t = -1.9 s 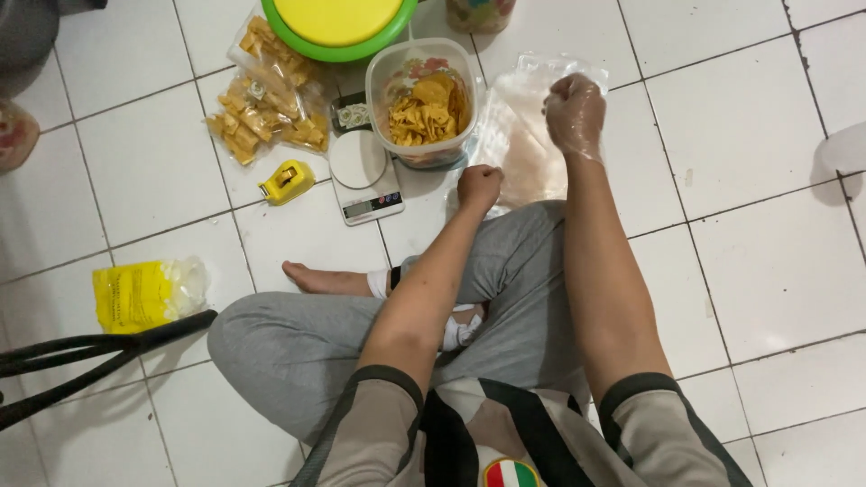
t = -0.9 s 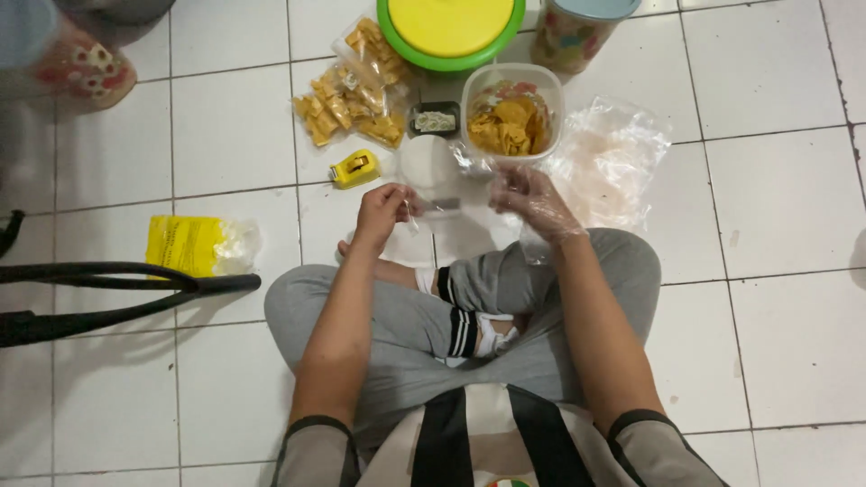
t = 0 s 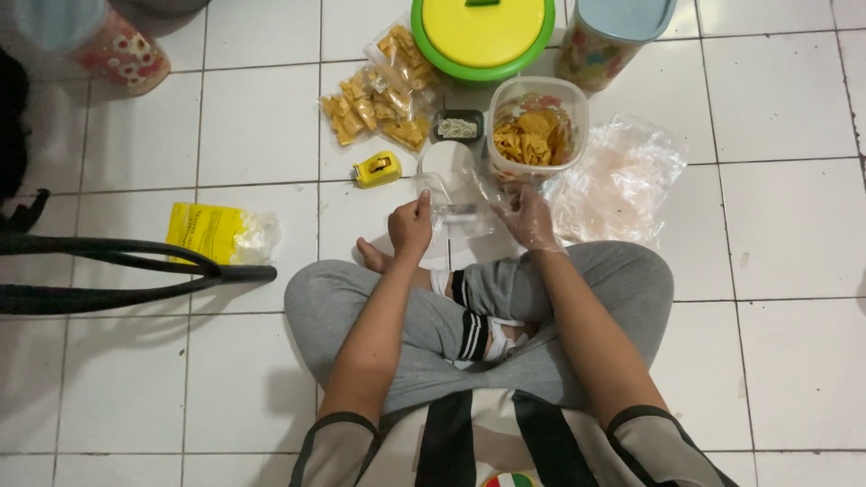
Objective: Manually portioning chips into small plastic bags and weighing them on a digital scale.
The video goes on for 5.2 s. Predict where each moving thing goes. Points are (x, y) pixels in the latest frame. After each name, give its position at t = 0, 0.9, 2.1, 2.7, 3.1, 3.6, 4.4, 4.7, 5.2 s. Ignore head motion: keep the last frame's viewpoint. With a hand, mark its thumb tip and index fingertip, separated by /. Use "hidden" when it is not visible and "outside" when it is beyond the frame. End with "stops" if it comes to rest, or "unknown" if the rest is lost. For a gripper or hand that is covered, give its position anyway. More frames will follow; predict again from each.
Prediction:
small clear plastic bag: (463, 196) (476, 213) (467, 204) (470, 205) (479, 206) (475, 213) (468, 227) (466, 225) (471, 210)
left hand: (423, 192)/(424, 226) (470, 216)/(464, 238) (470, 229)/(466, 237) (470, 241)/(464, 251) (470, 243)/(460, 253) (478, 248)/(468, 256) (446, 195)/(451, 201) (448, 196)/(455, 204) (442, 187)/(451, 190)
right hand: (492, 208)/(507, 197) (492, 212)/(489, 215) (478, 228)/(473, 228) (478, 234)/(485, 194) (474, 234)/(468, 217) (467, 235)/(474, 204) (483, 209)/(463, 205) (482, 213)/(469, 197) (470, 217)/(467, 187)

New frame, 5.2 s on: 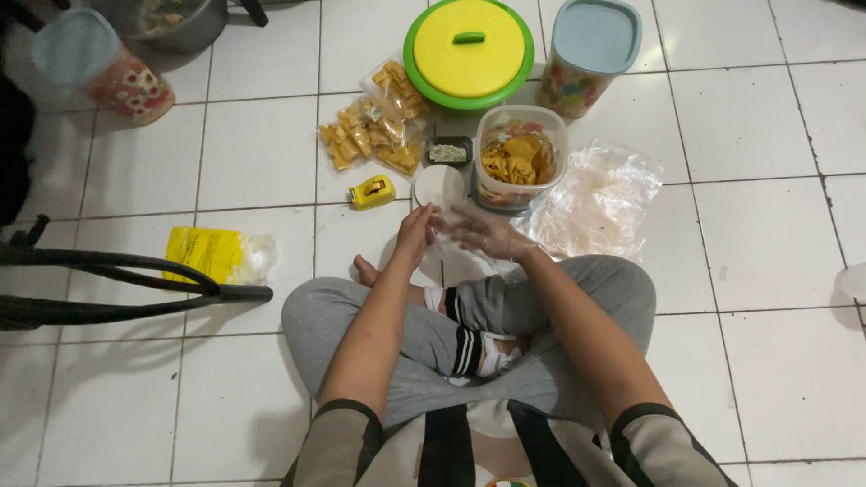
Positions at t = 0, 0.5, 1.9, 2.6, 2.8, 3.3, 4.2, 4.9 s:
small clear plastic bag: (457, 227) (463, 232) (448, 227) (456, 231) (456, 232) (444, 205) (454, 218) (445, 204)
left hand: (429, 207)/(438, 210) (434, 219)/(437, 219) (422, 216)/(428, 217) (429, 224)/(433, 226) (430, 219)/(435, 219) (423, 216)/(430, 215) (425, 207)/(431, 213) (407, 193)/(411, 190)
right hand: (455, 232)/(452, 205) (460, 227)/(451, 224) (473, 255)/(461, 196) (475, 243)/(468, 205) (476, 252)/(470, 222) (453, 219)/(434, 211) (500, 172)/(510, 159) (508, 174)/(511, 164)

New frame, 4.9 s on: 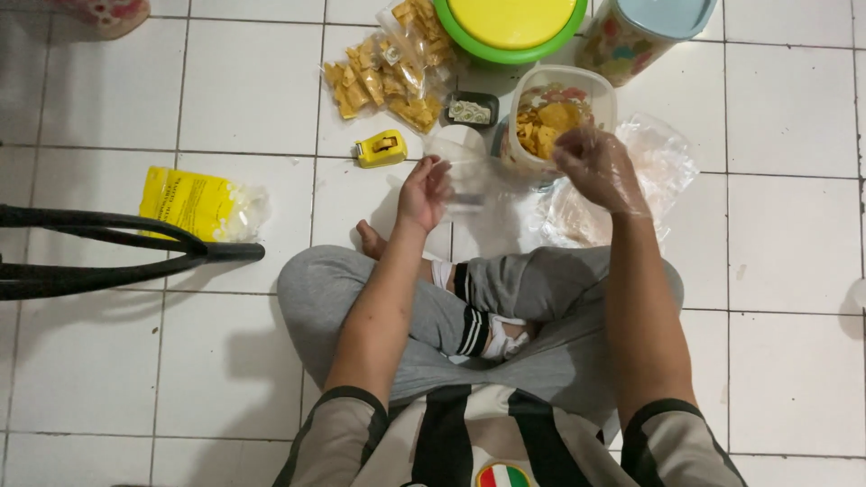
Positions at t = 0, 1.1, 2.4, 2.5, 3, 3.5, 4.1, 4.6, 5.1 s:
small clear plastic bag: (471, 179) (451, 175) (453, 180) (454, 180) (457, 174) (463, 186) (462, 205) (461, 200) (466, 185)
handful of yellow chips: hidden hidden hidden (547, 132) (529, 136) (469, 191) (459, 203) (453, 201) (456, 185)
left hand: (428, 160)/(433, 157) (452, 180)/(455, 181) (445, 187)/(448, 184) (445, 187)/(448, 185) (446, 185)/(451, 183) (446, 182)/(455, 175) (459, 178)/(470, 169) (439, 163)/(463, 171) (438, 160)/(462, 170)
right hand: (554, 158)/(557, 146) (512, 139)/(510, 124) (539, 151)/(547, 143) (535, 148)/(550, 140) (530, 127)/(531, 112) (463, 187)/(456, 169) (444, 241)/(472, 203) (453, 207)/(464, 201) (544, 137)/(543, 109)

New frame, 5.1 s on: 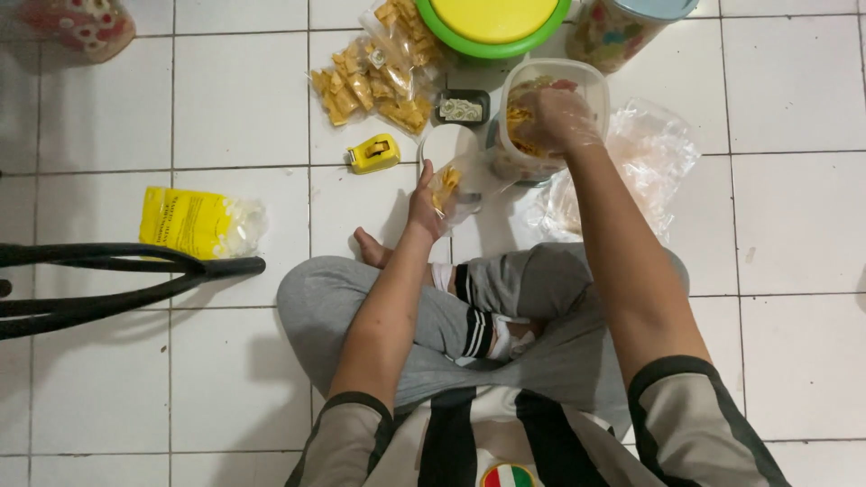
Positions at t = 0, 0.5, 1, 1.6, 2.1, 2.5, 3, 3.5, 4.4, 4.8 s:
small clear plastic bag: (453, 187) (445, 179) (446, 179) (443, 178) (450, 176) (458, 185) (473, 165) (473, 182) (449, 190) (450, 189)
handful of yellow chips: hidden hidden hidden (533, 119) (501, 131) (451, 184) hidden hidden hidden hidden
left hand: (424, 163)/(449, 172) (421, 157)/(448, 164) (418, 174)/(438, 174) (416, 171)/(437, 170) (418, 169)/(442, 165) (416, 170)/(449, 170) (437, 166)/(452, 177) (448, 180)/(456, 186) (415, 167)/(440, 168) (415, 170)/(438, 179)
right hand: (527, 133)/(524, 106) (518, 142)/(528, 132) (531, 151)/(538, 140) (529, 127)/(537, 111) (514, 145)/(511, 122) (471, 170)/(465, 111) (486, 108)/(482, 100) (486, 165)/(470, 139) (528, 121)/(531, 99) (512, 130)/(516, 124)

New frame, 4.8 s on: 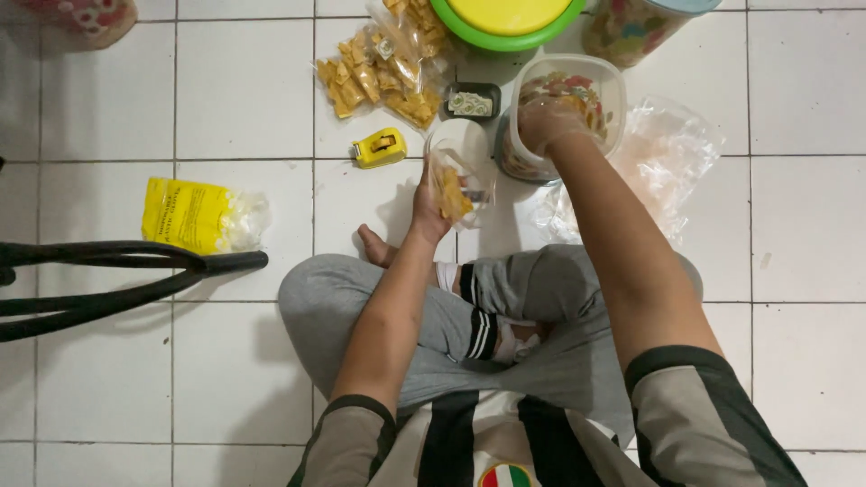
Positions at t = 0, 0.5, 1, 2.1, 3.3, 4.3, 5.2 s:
small clear plastic bag: (459, 180) (462, 186) (460, 186) (461, 179) (456, 142) (449, 131) (451, 132)
left hand: (424, 159)/(447, 169) (427, 158)/(449, 165) (427, 158)/(449, 165) (423, 151)/(451, 167) (423, 160)/(442, 158) (421, 171)/(419, 170) (437, 183)/(427, 171)
right hand: (526, 120)/(530, 113) (526, 116)/(531, 107) (535, 122)/(539, 124) (473, 152)/(477, 139) (497, 93)/(494, 93) (507, 194)/(507, 192) (477, 127)/(502, 113)

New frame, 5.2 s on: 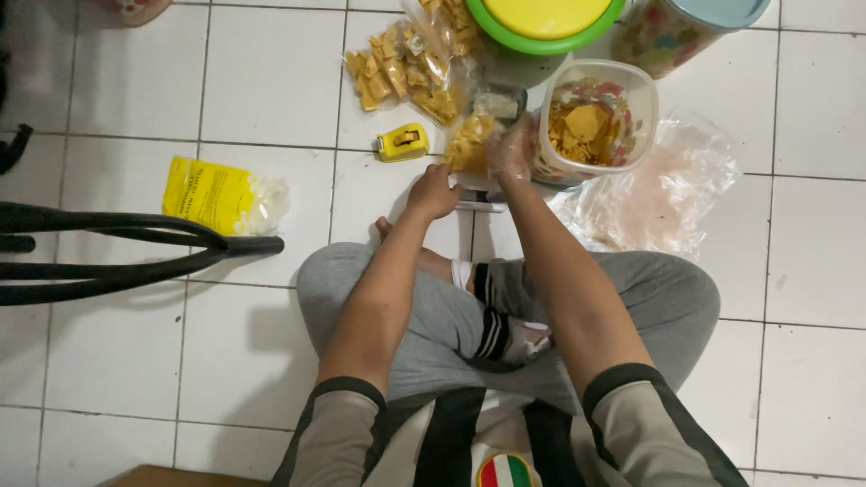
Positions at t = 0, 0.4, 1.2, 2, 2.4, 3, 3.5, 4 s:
small clear plastic bag: (474, 135) (470, 130) (578, 153) (582, 158) (583, 157) (575, 154) (514, 163) (497, 179)
left hand: (456, 186)/(447, 173) (453, 187)/(424, 140) (565, 161)/(550, 137) (564, 146)/(550, 144) (562, 149)/(557, 147) (535, 149)/(539, 142) (509, 188)/(495, 174) (496, 192)/(498, 164)
right hand: (500, 132)/(526, 120) (489, 151)/(490, 144) (593, 178)/(611, 155) (613, 171)/(611, 169) (608, 171)/(611, 166) (614, 176)/(611, 171) (506, 204)/(528, 173) (511, 205)/(513, 181)

